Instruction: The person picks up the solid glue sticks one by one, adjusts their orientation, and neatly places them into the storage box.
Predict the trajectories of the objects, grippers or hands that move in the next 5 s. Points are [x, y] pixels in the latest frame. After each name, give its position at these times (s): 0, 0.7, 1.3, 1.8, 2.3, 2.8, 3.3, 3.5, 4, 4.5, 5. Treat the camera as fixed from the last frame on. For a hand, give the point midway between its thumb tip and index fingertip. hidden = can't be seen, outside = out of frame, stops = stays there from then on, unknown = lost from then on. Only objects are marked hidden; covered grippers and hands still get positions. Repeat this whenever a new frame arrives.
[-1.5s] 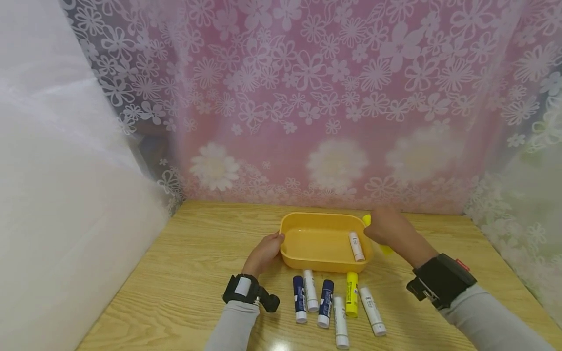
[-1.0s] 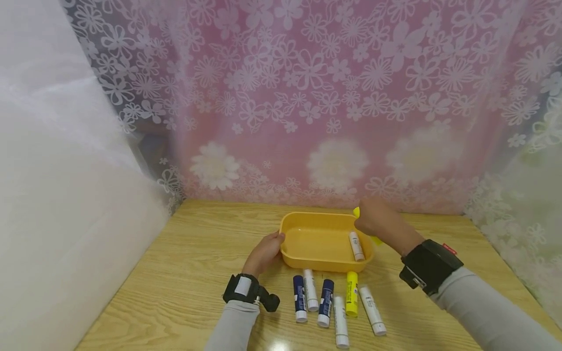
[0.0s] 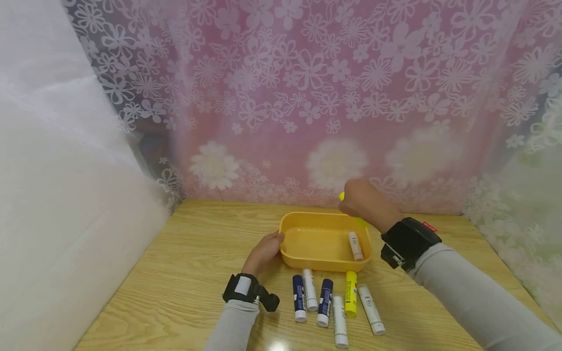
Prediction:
yellow glue stick: [353, 211] [347, 212] [344, 221] [341, 230] [345, 239] stops
right hand: [351, 209] [345, 212] [345, 217] [343, 223] [345, 233] [346, 234] stops

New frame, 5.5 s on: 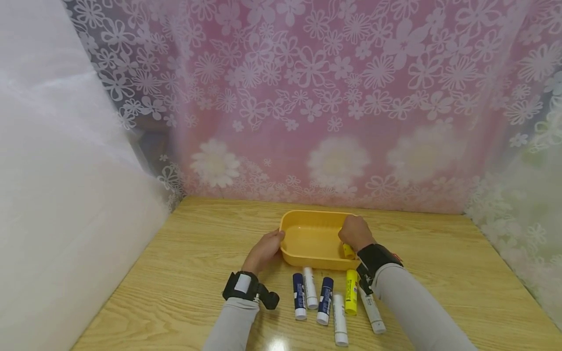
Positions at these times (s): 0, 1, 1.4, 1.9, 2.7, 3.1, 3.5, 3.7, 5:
right hand: [348, 236] [350, 236] [352, 231] [351, 222] [353, 219] [357, 231] [365, 236] [368, 238] [365, 271]

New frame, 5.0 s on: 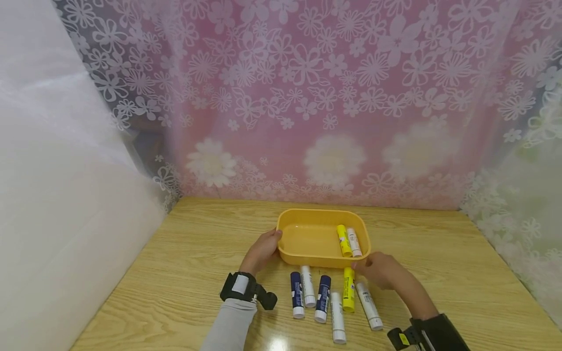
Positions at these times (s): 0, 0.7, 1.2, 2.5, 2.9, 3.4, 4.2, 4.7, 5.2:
white glue stick: [369, 305] [369, 305] [372, 306] [372, 305] [373, 303] [372, 294] [375, 289] [374, 288] [373, 283]
right hand: [362, 269] [360, 288] [363, 288] [367, 296] [369, 294] [366, 287] [371, 282] [369, 281] [368, 277]

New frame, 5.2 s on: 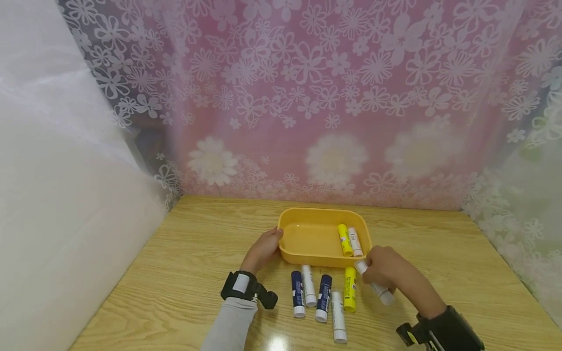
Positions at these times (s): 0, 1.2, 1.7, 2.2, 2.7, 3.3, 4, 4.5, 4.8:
white glue stick: [374, 283] [367, 262] [361, 255] [353, 248] [347, 237] [344, 230] [333, 220] [335, 223] [335, 228]
right hand: [369, 277] [364, 259] [359, 254] [351, 241] [345, 233] [341, 227] [334, 219] [335, 220] [335, 224]

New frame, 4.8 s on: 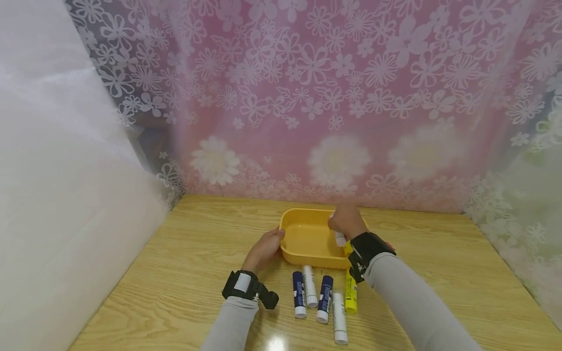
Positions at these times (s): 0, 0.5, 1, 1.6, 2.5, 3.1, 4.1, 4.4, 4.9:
white glue stick: [337, 229] [338, 235] [338, 238] stops

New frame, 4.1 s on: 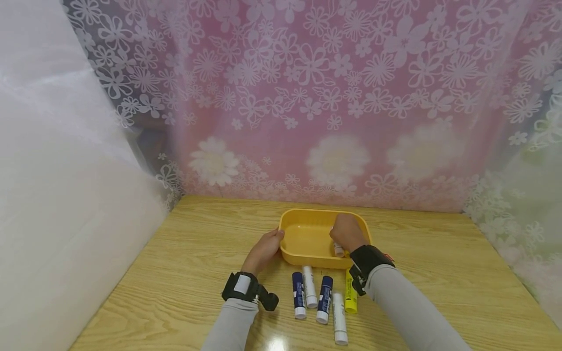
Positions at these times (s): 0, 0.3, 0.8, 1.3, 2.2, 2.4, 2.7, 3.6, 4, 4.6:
right hand: [340, 233] [341, 234] [340, 234] [341, 233] [344, 226] [344, 223] [343, 220] [347, 221] [352, 231] [352, 254]

